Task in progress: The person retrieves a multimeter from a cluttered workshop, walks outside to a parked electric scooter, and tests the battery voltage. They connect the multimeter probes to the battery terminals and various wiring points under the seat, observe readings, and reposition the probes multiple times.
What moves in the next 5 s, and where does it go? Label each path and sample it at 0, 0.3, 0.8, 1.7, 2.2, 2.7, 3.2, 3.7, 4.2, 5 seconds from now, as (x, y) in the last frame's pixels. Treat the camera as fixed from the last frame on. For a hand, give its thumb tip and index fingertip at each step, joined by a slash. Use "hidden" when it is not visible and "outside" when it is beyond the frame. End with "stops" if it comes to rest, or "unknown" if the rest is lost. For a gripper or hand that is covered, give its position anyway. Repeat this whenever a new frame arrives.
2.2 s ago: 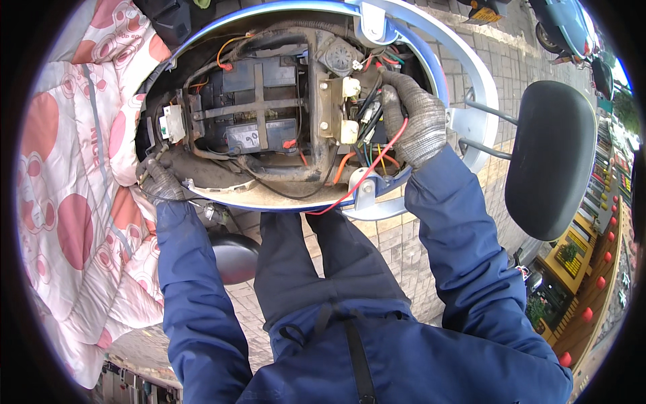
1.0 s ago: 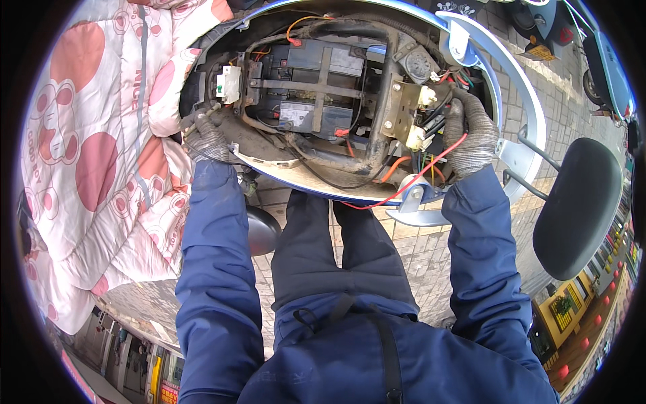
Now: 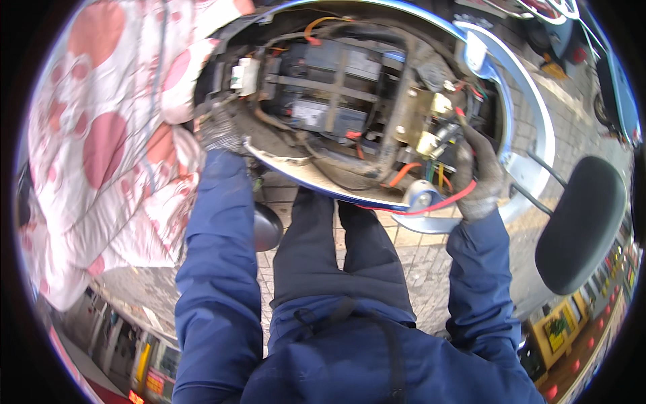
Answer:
red multimeter probe with red lead: (466, 129) (474, 141) (467, 134) (464, 147) (464, 144) (480, 141) (304, 110) (286, 125) (288, 124) (300, 67)
black multimeter probe with black lead: (215, 107) (218, 112) (218, 114) (204, 123) (205, 126) (226, 118) (240, 114) (240, 120) stops
left hand: (214, 99)/(213, 103) (220, 102)/(227, 104) (224, 102)/(223, 104) (209, 110)/(206, 112) (211, 108)/(209, 111) (234, 100)/(234, 101) (244, 103)/(246, 100) (244, 104)/(244, 101) stops
right hand: (466, 144)/(466, 127) (472, 167)/(477, 150) (462, 167)/(467, 145) (458, 181)/(468, 155) (460, 180)/(468, 155) (475, 176)/(480, 152) (314, 140)/(310, 115) (283, 133)/(288, 124) (293, 133)/(288, 129) (307, 81)/(303, 69)

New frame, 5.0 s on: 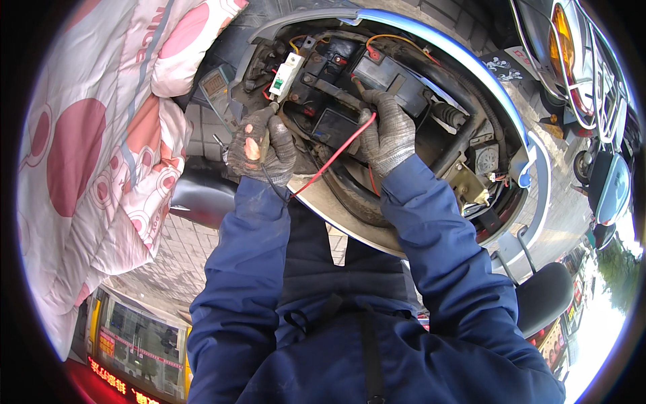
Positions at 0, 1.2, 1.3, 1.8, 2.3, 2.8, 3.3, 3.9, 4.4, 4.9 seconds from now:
red multimeter probe with red lead: (361, 91) (350, 86) (351, 87) (361, 92) (351, 95) (310, 144) (311, 143) (307, 126) (314, 125) (317, 124)
black multimeter probe with black lead: (265, 136) (261, 138) (258, 136) (242, 138) (231, 137) (233, 136) (247, 137) (261, 139) stops
left hand: (278, 117)/(271, 105) (272, 119)/(264, 111) (270, 119)/(261, 113) (259, 120)/(245, 114) (246, 119)/(234, 117) (251, 121)/(239, 116) (265, 118)/(249, 113) (273, 117)/(263, 110) (278, 119)/(269, 111) (275, 119)/(273, 107)
right hand: (364, 112)/(363, 95) (354, 108)/(356, 93) (355, 110)/(358, 94) (358, 117)/(364, 100) (340, 122)/(347, 103) (301, 178)/(297, 156) (313, 176)/(308, 153) (316, 154)/(313, 128) (323, 152)/(318, 128) (327, 149)/(323, 127)

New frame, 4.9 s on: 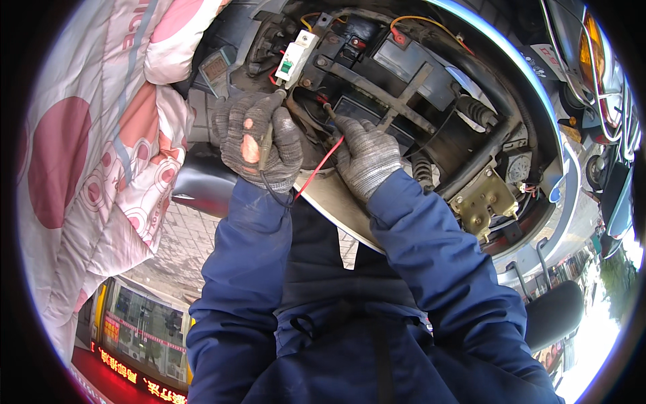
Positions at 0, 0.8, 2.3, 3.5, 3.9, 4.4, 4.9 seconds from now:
red multimeter probe with red lead: (332, 114) (339, 117) (389, 112) (367, 62) stops
black multimeter probe with black lead: (270, 133) (262, 135) (255, 131) (270, 136) stops
left hand: (282, 109)/(280, 95) (280, 108)/(274, 95) (277, 108)/(267, 94) (285, 109)/(280, 99) stops
right hand: (343, 143)/(339, 118) (344, 148)/(343, 128) (390, 153)/(393, 131) (368, 68)/(366, 53) stops

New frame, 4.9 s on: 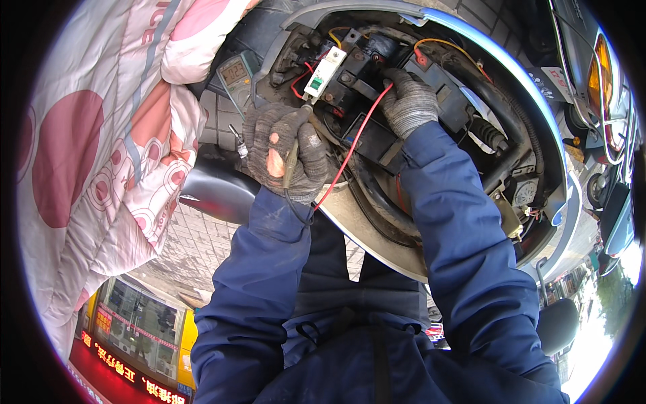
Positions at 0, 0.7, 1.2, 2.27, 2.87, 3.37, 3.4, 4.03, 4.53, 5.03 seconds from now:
red multimeter probe with red lead: (388, 81) (386, 80) (387, 82) (389, 82) (390, 83) (389, 83) (389, 83) (389, 82) (414, 104) (393, 165)
black multimeter probe with black lead: (294, 153) (292, 153) (289, 153) (294, 150) (292, 151) (290, 152) (290, 152) (290, 150) (300, 139) (265, 227)
right hand: (388, 86)/(387, 73) (387, 86)/(386, 73) (388, 86)/(387, 73) (390, 84)/(387, 72) (391, 85)/(388, 72) (391, 85)/(387, 71) (391, 85)/(387, 71) (390, 85)/(388, 72) (413, 106)/(413, 95) (381, 191)/(384, 158)

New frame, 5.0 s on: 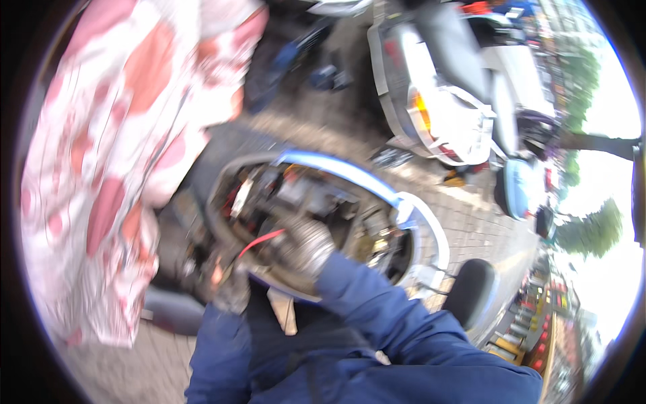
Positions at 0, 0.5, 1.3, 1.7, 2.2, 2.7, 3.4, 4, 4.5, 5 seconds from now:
red multimeter probe with red lead: (283, 228) (287, 265) (319, 248) (303, 243) (228, 162) (203, 143) (202, 159) (215, 165) (216, 173) (210, 160)
black multimeter probe with black lead: (228, 271) (217, 289) (203, 287) (200, 276) (167, 246) (182, 207) (200, 188) (196, 196) (194, 198) (201, 186)
left hand: (241, 261)/(242, 252) (234, 285)/(233, 276) (205, 279)/(206, 276) (196, 265)/(200, 259) (180, 233)/(179, 227) (195, 199)/(195, 196) (215, 185)/(215, 186) (210, 191)/(211, 192) (208, 192)/(210, 192) (215, 191)/(217, 191)
right hand: (280, 242)/(278, 227) (286, 277)/(294, 260) (323, 256)/(318, 242) (307, 250)/(300, 233) (232, 166)/(222, 151) (196, 156)/(207, 155) (199, 170)/(210, 171) (215, 178)/(223, 177) (225, 185)/(223, 184) (216, 179)/(214, 176)

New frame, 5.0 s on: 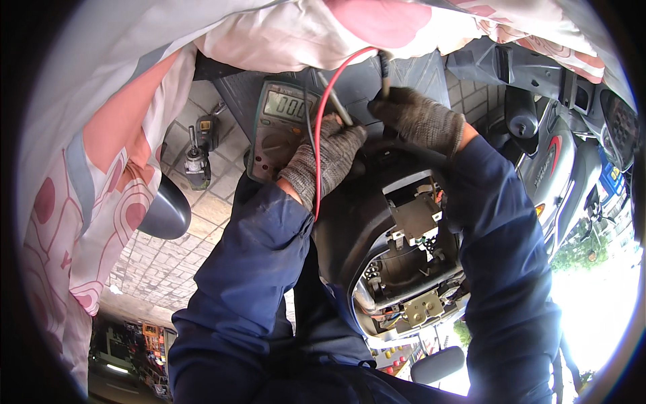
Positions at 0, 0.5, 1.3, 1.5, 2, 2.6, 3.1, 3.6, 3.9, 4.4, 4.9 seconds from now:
red multimeter probe with red lead: (386, 83) (408, 72) (413, 73) (413, 71) (414, 72) (397, 88) (394, 87) (396, 83) stops
black multimeter probe with black lead: (336, 102) (384, 103) (391, 104) (390, 103) (391, 103) (384, 96) (380, 99) (380, 93) (385, 94) (388, 96) (383, 92)
left hand: (361, 141)/(358, 137) (395, 138)/(382, 140) (405, 143)/(384, 149) (404, 143)/(383, 147) (404, 142)/(386, 150) (398, 139)/(388, 145) (400, 137)/(390, 149) (393, 133)/(385, 147) (397, 137)/(386, 147) (400, 137)/(389, 145) (398, 133)/(388, 142)
right hand: (373, 121)/(367, 106) (386, 89)/(391, 103) (392, 92)/(397, 106) (393, 90)/(398, 105) (394, 89)/(398, 104) (390, 117)/(382, 118) (394, 128)/(381, 125) (395, 116)/(385, 118) (398, 119)/(385, 114) stops

